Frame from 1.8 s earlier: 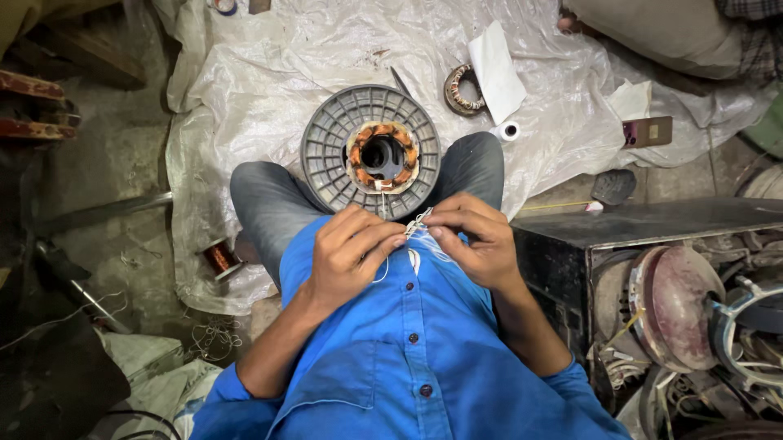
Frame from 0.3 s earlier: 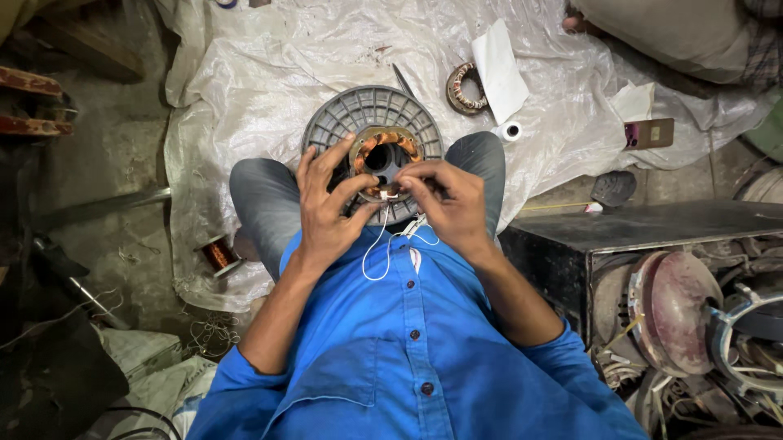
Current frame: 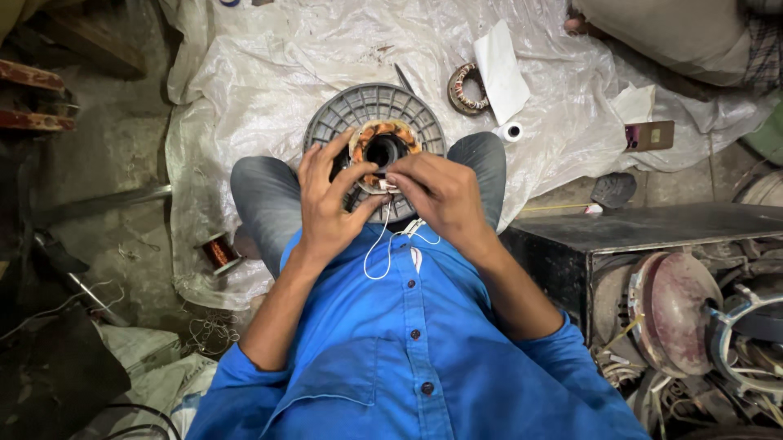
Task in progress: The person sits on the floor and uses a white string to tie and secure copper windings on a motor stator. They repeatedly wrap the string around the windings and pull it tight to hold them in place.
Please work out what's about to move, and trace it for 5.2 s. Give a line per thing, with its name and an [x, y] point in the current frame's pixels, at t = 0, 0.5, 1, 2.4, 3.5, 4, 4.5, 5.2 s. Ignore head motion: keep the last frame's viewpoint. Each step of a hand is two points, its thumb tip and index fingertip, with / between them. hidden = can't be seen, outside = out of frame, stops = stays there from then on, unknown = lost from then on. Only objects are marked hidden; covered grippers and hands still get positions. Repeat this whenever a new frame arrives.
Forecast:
white string: [380, 242] [389, 248] [420, 229] [393, 245] [384, 218] [403, 190] stops
left hand: [386, 200]/[371, 167] [395, 227]/[387, 222] [405, 242]/[399, 239] [415, 251]/[428, 221] [369, 251]/[405, 275] [383, 281]/[406, 282] [380, 289]/[403, 291] [374, 282]/[392, 282]
right hand: [396, 179]/[394, 168] [419, 196]/[422, 179] [452, 239]/[456, 234] [402, 335]/[402, 317] [438, 204]/[450, 173] [647, 139]/[670, 139] [583, 156]/[576, 159] [628, 148]/[635, 160]

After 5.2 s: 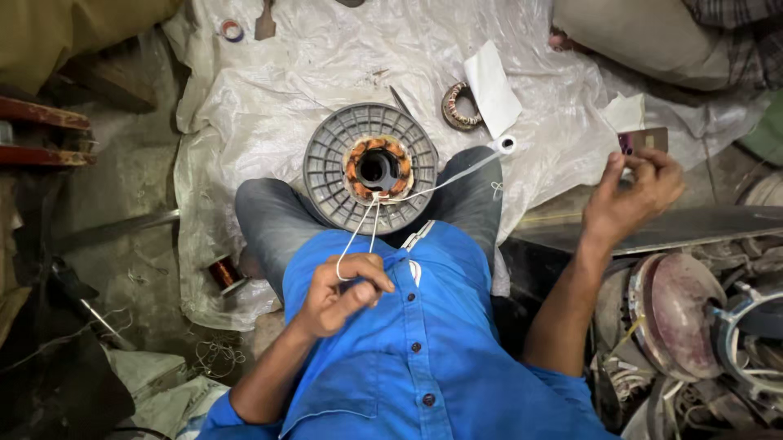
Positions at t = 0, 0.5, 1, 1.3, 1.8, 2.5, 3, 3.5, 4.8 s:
white string: [398, 200] [373, 216] [388, 181] [385, 182] [384, 189] [379, 184] [374, 178] [382, 189] [388, 214]
left hand: [367, 289]/[387, 290] [374, 249]/[400, 277] [358, 80]/[338, 64] [365, 209]/[361, 188] [371, 207]/[377, 189] [373, 206]/[367, 190] [374, 206]/[368, 191] [371, 205]/[374, 186] [377, 211]/[371, 189]
right hand: [610, 152]/[618, 163] [387, 224]/[382, 213] [397, 216]/[402, 210] [397, 221]/[400, 219] [390, 218]/[393, 215] [383, 185]/[387, 182] [380, 178]/[379, 164] [393, 217]/[408, 198] [395, 234]/[397, 222]

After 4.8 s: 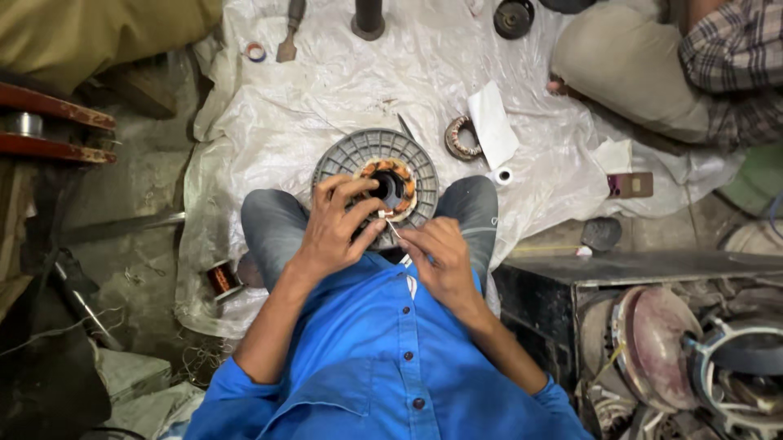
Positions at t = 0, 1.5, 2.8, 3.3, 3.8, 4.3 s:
white string: [394, 229] [403, 263] [404, 252] [414, 253] [419, 231] [419, 261]
left hand: [384, 225]/[380, 204] [395, 292]/[406, 280] [377, 267]/[373, 254] [369, 293]/[361, 292] [405, 269]/[392, 222] [319, 312]/[319, 307]
right hand: [399, 247]/[401, 237] [457, 270]/[449, 260] [447, 272]/[453, 204] [498, 248]/[480, 194] [410, 282]/[403, 232] [560, 202]/[552, 181]

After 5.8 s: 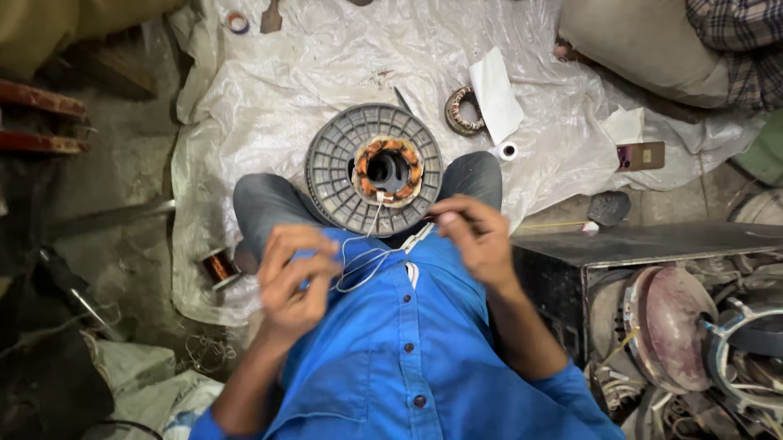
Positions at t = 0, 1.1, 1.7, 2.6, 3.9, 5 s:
white string: [367, 259] [363, 264] [362, 260] [394, 215] [405, 204] [401, 201]
left hand: [332, 261]/[339, 264] [381, 214]/[373, 171] [379, 215]/[373, 188] [391, 244]/[383, 237] [351, 273]/[390, 282] [386, 288]/[407, 287]
right hand: [445, 218]/[436, 212] [428, 185]/[430, 183] [416, 190]/[425, 189] [415, 197]/[419, 177] [574, 192]/[595, 179] [588, 163]/[590, 178]

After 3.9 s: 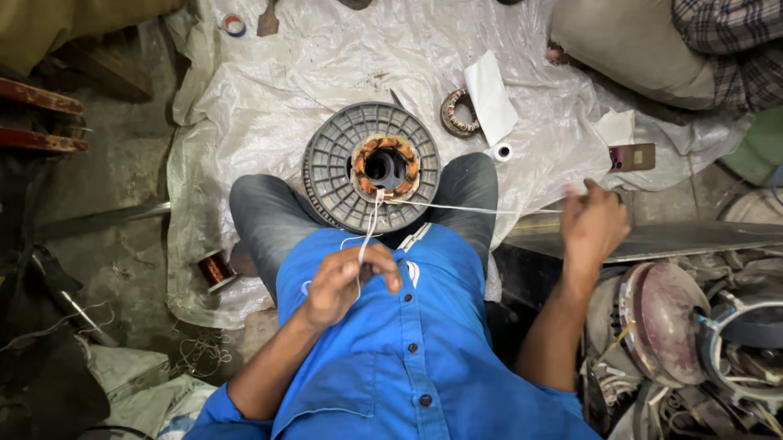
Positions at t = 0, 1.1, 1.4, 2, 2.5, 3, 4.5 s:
white string: [404, 204] [400, 200] [390, 214] [400, 202] [405, 200] [412, 198] [406, 170]
left hand: [352, 270]/[391, 279] [386, 284]/[407, 285] [401, 293]/[413, 291] [398, 291]/[411, 287] [363, 261]/[369, 258] [374, 228]/[392, 225] [386, 209]/[384, 191]
right hand: [569, 193]/[589, 180] [582, 163]/[584, 178] [444, 211]/[457, 182] [530, 171]/[553, 155] [533, 177]/[540, 181] [397, 237]/[397, 222] [394, 186]/[398, 182]

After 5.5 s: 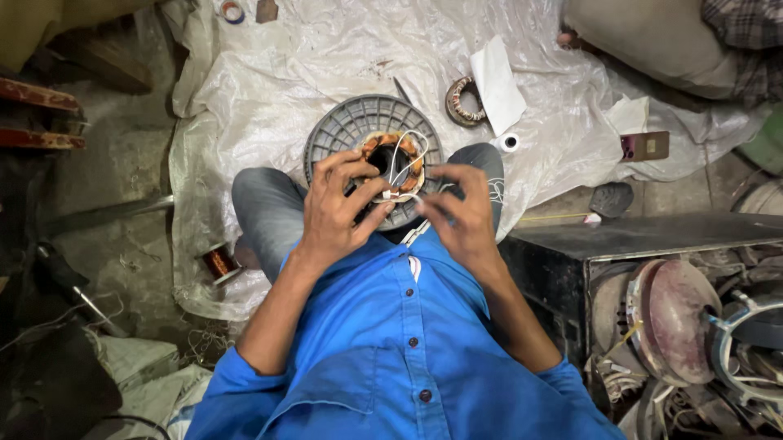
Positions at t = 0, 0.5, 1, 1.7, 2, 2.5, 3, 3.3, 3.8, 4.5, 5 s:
white string: [407, 177] [409, 217] [393, 217] [384, 222] [384, 225] [380, 225] [406, 262] [441, 237] [436, 248] [426, 231] [393, 241]
left hand: [390, 204]/[384, 185] [390, 204]/[383, 186] [390, 203]/[383, 185] [381, 202]/[382, 185] [379, 205]/[379, 186] [375, 204]/[379, 183] [394, 274]/[394, 264] [398, 279]/[381, 268] [390, 287]/[378, 268] [235, 292]/[239, 284] [393, 271]/[390, 268]
right hand: [416, 211]/[425, 201] [444, 224]/[471, 226] [394, 233]/[398, 224] [383, 239]/[374, 235] [384, 242]/[377, 241] [379, 240]/[373, 239] [423, 268]/[418, 259] [519, 192]/[517, 185] [511, 221]/[528, 188] [639, 179]/[623, 153] [397, 318]/[387, 230]

